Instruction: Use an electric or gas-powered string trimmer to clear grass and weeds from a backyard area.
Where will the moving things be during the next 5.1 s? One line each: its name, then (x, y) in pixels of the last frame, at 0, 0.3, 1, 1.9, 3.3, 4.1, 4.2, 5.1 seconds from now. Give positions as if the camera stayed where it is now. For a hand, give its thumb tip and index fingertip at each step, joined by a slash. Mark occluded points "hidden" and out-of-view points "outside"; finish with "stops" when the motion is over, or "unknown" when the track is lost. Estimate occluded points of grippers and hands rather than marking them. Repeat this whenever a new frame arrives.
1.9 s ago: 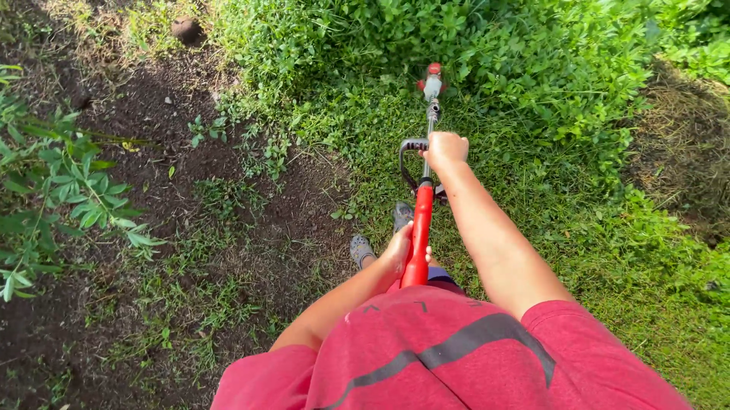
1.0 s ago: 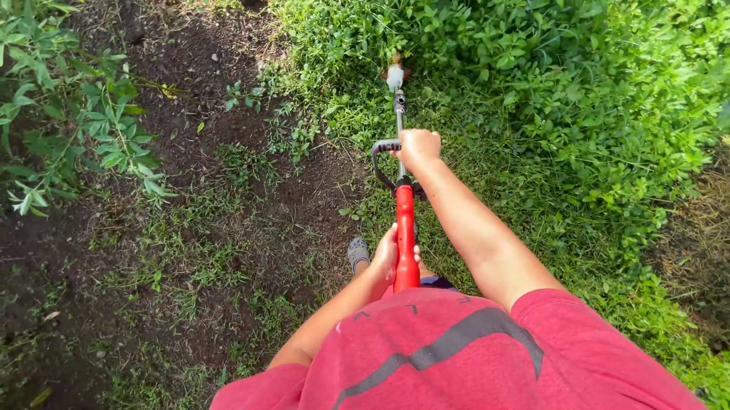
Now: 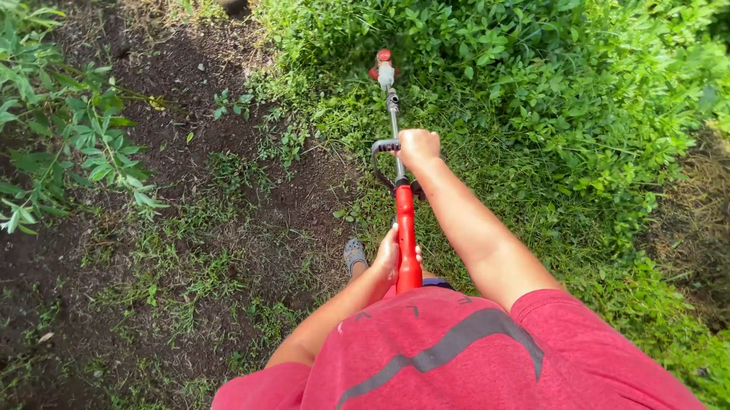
red and silver string trimmer: (404, 188) (452, 197) (443, 203) (423, 205) (390, 215) (471, 241) (478, 247) (483, 253)
left hand: (394, 224)/(411, 234) (430, 231)/(444, 247) (425, 237)/(439, 254) (413, 240)/(428, 254) (380, 250)/(396, 263) (443, 268)/(453, 287) (448, 273)/(457, 291) (456, 280)/(467, 300)
right hand: (391, 154)/(401, 146) (450, 164)/(464, 158) (442, 168)/(453, 163) (413, 172)/(424, 164) (381, 181)/(392, 176) (480, 210)/(491, 207) (491, 218)/(502, 215) (493, 220)/(502, 217)

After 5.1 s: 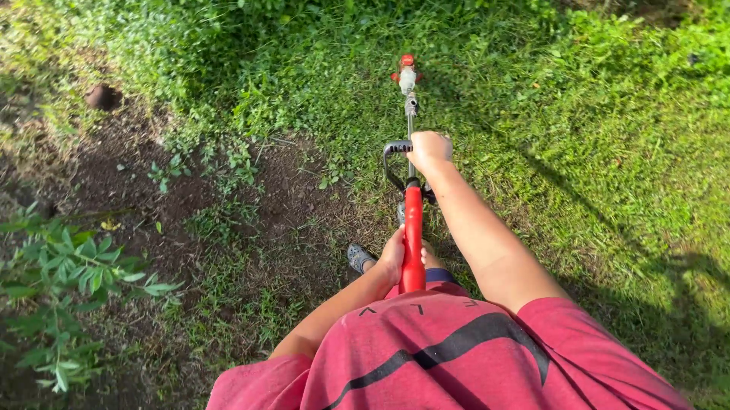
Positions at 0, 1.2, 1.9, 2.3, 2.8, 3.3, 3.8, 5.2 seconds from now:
red and silver string trimmer: (413, 189) (413, 184) (375, 187) (342, 206) (369, 189) (413, 169) (380, 175) (423, 146)
left hand: (402, 225)/(419, 237) (409, 224)/(427, 232) (381, 223)/(399, 228) (355, 238)/(374, 239) (376, 222)/(394, 224) (411, 203)/(428, 210) (388, 209)/(407, 213) (424, 185)/(444, 190)
right hand: (407, 156)/(414, 148) (399, 157)/(405, 148) (351, 161)/(358, 151) (313, 184)/(318, 172) (344, 164)/(351, 153) (397, 139)/(404, 127) (355, 148)/(360, 138) (400, 116)/(409, 104)

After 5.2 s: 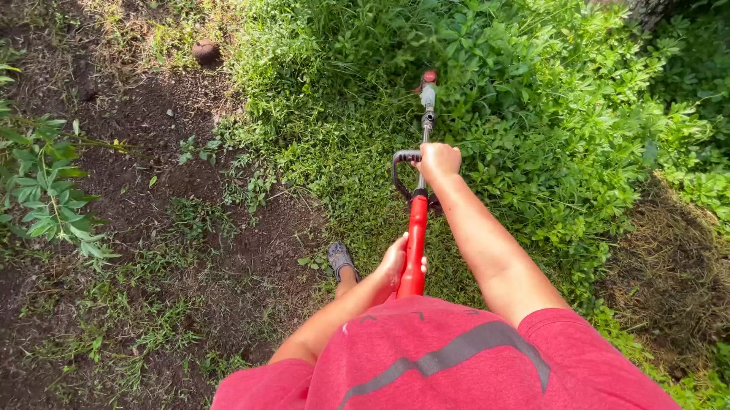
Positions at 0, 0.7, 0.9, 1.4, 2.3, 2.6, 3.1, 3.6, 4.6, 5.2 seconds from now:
red and silver string trimmer: (420, 198) (338, 201) (320, 207) (366, 202) (349, 192) (315, 201) (334, 194) (401, 189) (298, 202) (335, 187)
left hand: (405, 233)/(420, 246) (341, 237)/(360, 246) (325, 243)/(348, 251) (361, 235)/(382, 252) (348, 229)/(366, 237) (323, 238)/(344, 243) (337, 230)/(358, 237) (392, 224)/(408, 235) (309, 238)/(336, 246) (338, 223)/(361, 236)
right hand: (413, 164)/(425, 158) (316, 171)/(324, 160) (297, 180)/(304, 168) (351, 170)/(361, 162) (327, 162)/(338, 151) (288, 175)/(294, 163) (311, 165)/(318, 155) (390, 155)/(402, 147) (268, 177)/(272, 165) (310, 157)/(320, 144)

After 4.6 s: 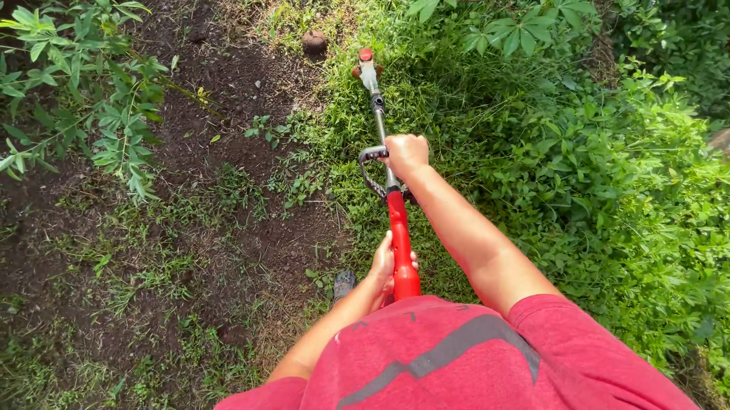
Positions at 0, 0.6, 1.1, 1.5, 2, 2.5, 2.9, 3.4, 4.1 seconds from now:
red and silver string trimmer: (395, 195) (432, 196) (474, 208) (463, 213) (467, 215) (469, 207) (460, 207) (449, 210) (423, 213)
left hand: (388, 231)/(409, 249) (418, 230)/(434, 251) (477, 244)/(468, 253) (472, 261)/(460, 259) (516, 157)/(483, 172) (524, 166)/(484, 172) (510, 164)/(472, 170) (488, 165)/(455, 173) (457, 168)/(427, 173)
right hand: (380, 161)/(389, 152) (424, 160)/(438, 153) (472, 172)/(487, 168) (465, 178)/(477, 175) (476, 179)/(481, 175) (461, 227)/(449, 233) (434, 237)/(439, 239) (432, 249)/(437, 244) (409, 253)/(415, 249)

